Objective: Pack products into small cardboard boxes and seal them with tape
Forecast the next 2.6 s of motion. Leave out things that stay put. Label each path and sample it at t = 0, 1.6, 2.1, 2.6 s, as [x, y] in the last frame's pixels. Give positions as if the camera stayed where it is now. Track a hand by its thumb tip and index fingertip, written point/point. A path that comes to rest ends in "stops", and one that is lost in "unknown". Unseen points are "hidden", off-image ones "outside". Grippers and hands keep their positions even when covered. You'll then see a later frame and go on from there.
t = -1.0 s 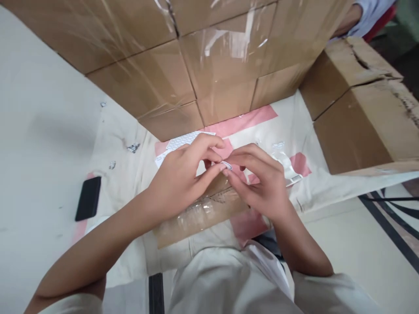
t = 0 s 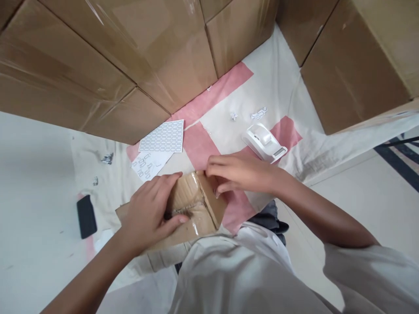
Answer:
small taped cardboard box: [180, 209] hidden hidden outside
left hand: [189, 214]/[181, 176] [198, 182]/[200, 167] [197, 183]/[198, 176] unknown

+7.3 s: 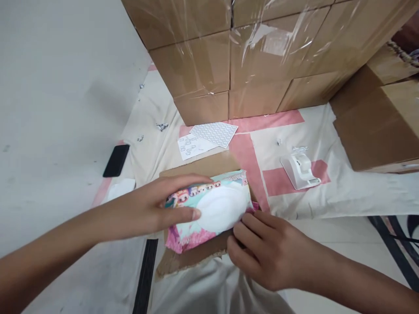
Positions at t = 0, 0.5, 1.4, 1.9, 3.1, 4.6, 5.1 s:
cardboard box with scribbled flaps: [203, 218] [205, 210] [208, 201] [207, 188] [204, 177] stops
pink wet wipes pack: [209, 209] [214, 212] [209, 196] [212, 187] hidden hidden hidden
left hand: [202, 212]/[211, 184] [187, 213]/[206, 191] [201, 211]/[198, 221] [198, 184]/[202, 180] [256, 244]/[280, 254] [312, 183]/[301, 154] [311, 185]/[302, 155]
right hand: [236, 241]/[235, 244] [234, 243]/[231, 244] [230, 199]/[228, 203] [234, 211]/[227, 205] [329, 169]/[318, 175] [315, 183]/[323, 198] [313, 185]/[312, 195]

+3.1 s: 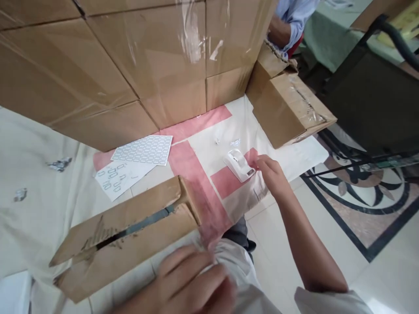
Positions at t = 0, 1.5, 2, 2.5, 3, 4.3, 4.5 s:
cardboard box with scribbled flaps: [128, 235] [128, 235] [128, 235] [128, 235] [128, 235] [134, 223] [137, 222]
strip of clear tape: hidden [249, 178] [249, 180] [241, 219] [200, 246] [162, 198] [162, 195]
left hand: [210, 280]/[230, 287] [250, 172]/[235, 150] [250, 174]/[235, 151] [239, 216]/[246, 203] [190, 275]/[199, 262] [154, 212]/[140, 214] [155, 208]/[141, 209]
right hand: [256, 160]/[250, 166] [250, 175]/[259, 186] [250, 176]/[252, 185] [244, 222]/[247, 234] [204, 257]/[208, 272] [173, 202]/[157, 193] [173, 201]/[158, 190]

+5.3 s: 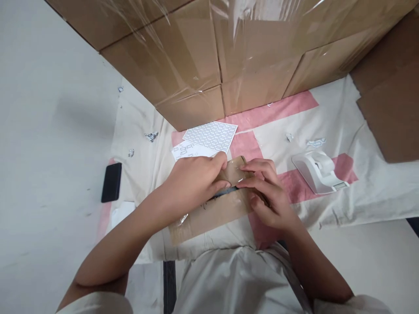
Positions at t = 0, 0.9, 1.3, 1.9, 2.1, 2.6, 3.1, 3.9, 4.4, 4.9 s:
cardboard box with scribbled flaps: [211, 201] [222, 202] [220, 202] [220, 202] [219, 202] [219, 203] [216, 201] [225, 200] [221, 194] [222, 193]
small white sticker label: hidden hidden hidden hidden hidden hidden [184, 143] [290, 193] [259, 187] [255, 186]
strip of clear tape: [237, 185] [248, 184] [248, 184] [248, 184] [248, 184] [248, 184] [248, 184] hidden hidden hidden
left hand: [225, 181]/[220, 173] [188, 156]/[194, 156] [188, 158]/[189, 159] [188, 150]/[191, 149] [188, 151]/[188, 151] [186, 145]/[189, 149] [185, 144]/[187, 147] [264, 203]/[268, 179] [245, 217]/[252, 173] [244, 216]/[253, 173]
right hand: [252, 195]/[238, 188] [252, 172]/[243, 163] [252, 172]/[243, 163] [252, 171]/[242, 163] [253, 172]/[244, 164] [253, 173]/[243, 163] [255, 173]/[248, 161] [289, 192]/[288, 198] [260, 186]/[260, 195] [253, 185]/[261, 193]

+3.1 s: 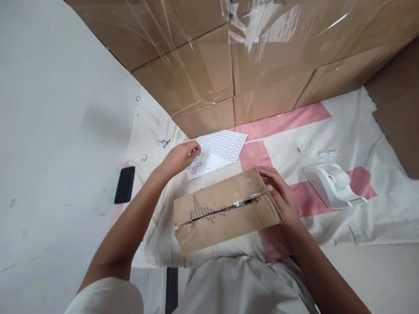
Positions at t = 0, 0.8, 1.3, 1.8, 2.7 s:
cardboard box with scribbled flaps: [226, 210] [251, 215] [249, 205] [250, 202] [249, 201]
small white sticker label: [196, 151] [303, 208] [269, 199] [266, 197] [264, 197]
left hand: [196, 152]/[198, 155] [277, 217]/[281, 192] [255, 228]/[263, 185] stops
right hand: [266, 184]/[259, 172] [302, 206]/[301, 213] [270, 197]/[270, 207] [263, 195]/[271, 204] [274, 209]/[263, 192]

